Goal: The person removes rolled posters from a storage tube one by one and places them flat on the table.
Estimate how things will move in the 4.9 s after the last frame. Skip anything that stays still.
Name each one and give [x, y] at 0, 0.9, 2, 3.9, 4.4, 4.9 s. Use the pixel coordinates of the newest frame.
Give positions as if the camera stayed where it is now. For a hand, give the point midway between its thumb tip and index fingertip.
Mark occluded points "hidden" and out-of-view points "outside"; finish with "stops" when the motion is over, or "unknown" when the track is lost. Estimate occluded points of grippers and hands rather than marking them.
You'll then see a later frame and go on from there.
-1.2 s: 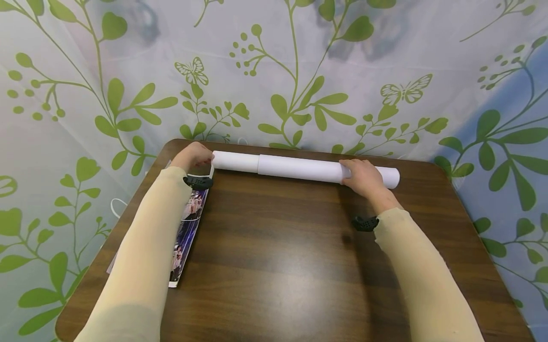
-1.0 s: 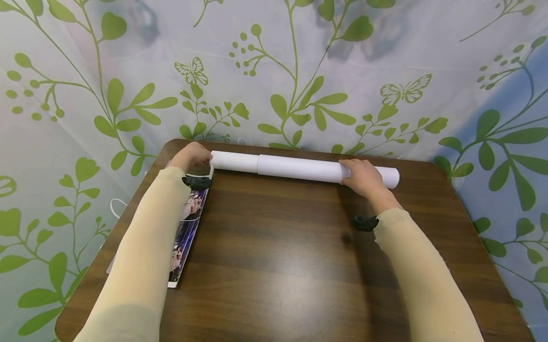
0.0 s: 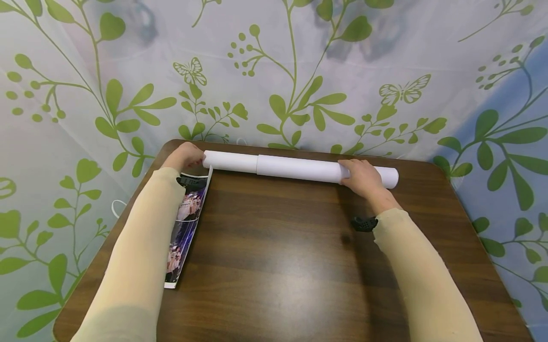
World Champions poster with white back: [232, 161] [229, 161] [225, 161] [211, 160] [205, 159] [200, 158]
left hand: [204, 161] [196, 161] [189, 160] [160, 160] unknown

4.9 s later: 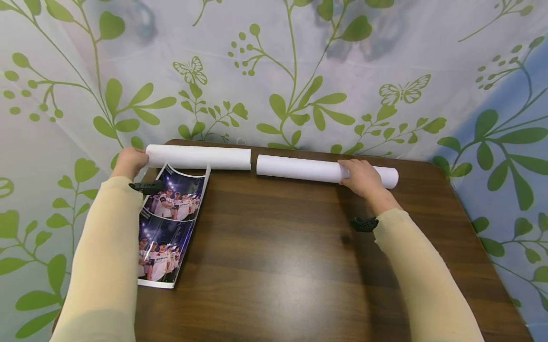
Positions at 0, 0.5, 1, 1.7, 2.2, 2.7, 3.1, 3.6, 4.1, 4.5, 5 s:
World Champions poster with white back: [200, 158] [197, 155] [200, 154] [200, 147] [192, 138] [194, 133] [193, 132] [191, 130] [211, 125] [239, 131] [257, 145]
left hand: [146, 157] [145, 150] [150, 143] [155, 134] [142, 124] [140, 118] [139, 118] [136, 116] [151, 109] [177, 112] [196, 120]
right hand: [345, 171] [345, 171] [344, 171] [345, 171] [345, 170] [345, 170] [342, 170] [339, 168] [332, 153] [324, 143] [325, 150]

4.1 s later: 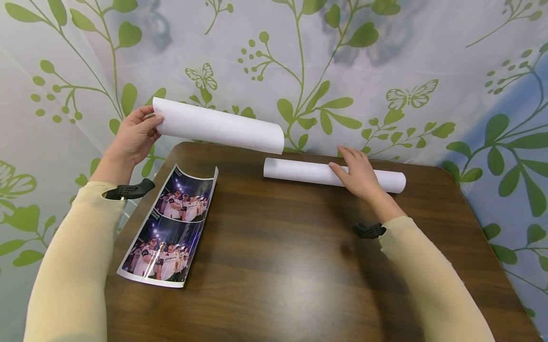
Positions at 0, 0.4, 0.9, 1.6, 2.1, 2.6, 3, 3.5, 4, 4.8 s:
World Champions poster with white back: [220, 128] [247, 135] [264, 147] [277, 158] [275, 159] [282, 154] [281, 160] [279, 165] stops
left hand: [164, 113] [189, 116] [207, 124] [217, 137] [222, 141] [232, 149] [232, 156] stops
right hand: [339, 156] [330, 147] [331, 153] [339, 160] [344, 162] [344, 158] [340, 161] [339, 166] [340, 167] [343, 170]

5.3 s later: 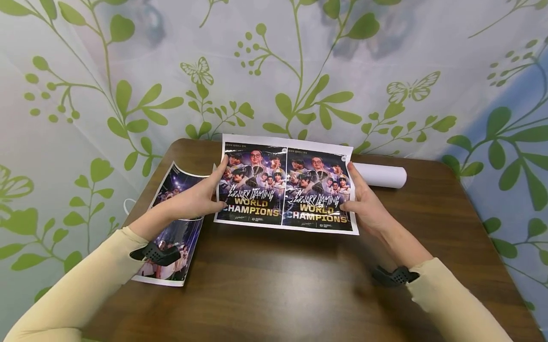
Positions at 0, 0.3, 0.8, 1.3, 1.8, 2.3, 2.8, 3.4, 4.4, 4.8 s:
World Champions poster with white back: [284, 185] [285, 195] [284, 213] [283, 223] [283, 227] [279, 226] stops
left hand: [230, 180] [231, 190] [234, 207] [236, 218] [238, 223] [238, 225] stops
right hand: [350, 184] [351, 197] [349, 215] [344, 224] [338, 227] [332, 224] [329, 227] [328, 238] stops

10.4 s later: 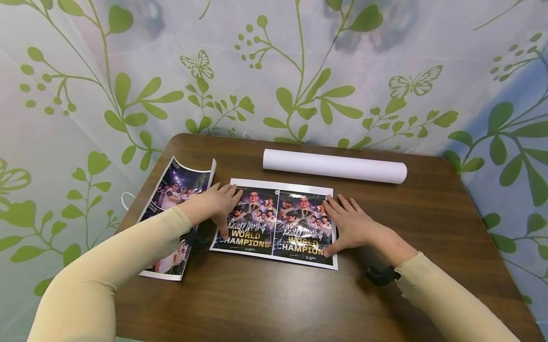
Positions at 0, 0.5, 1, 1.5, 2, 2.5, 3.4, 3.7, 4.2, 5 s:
left hand: [239, 215] [239, 221] [239, 226] [240, 226] [239, 226] [239, 226] [239, 225] [239, 223] [240, 222] [240, 213]

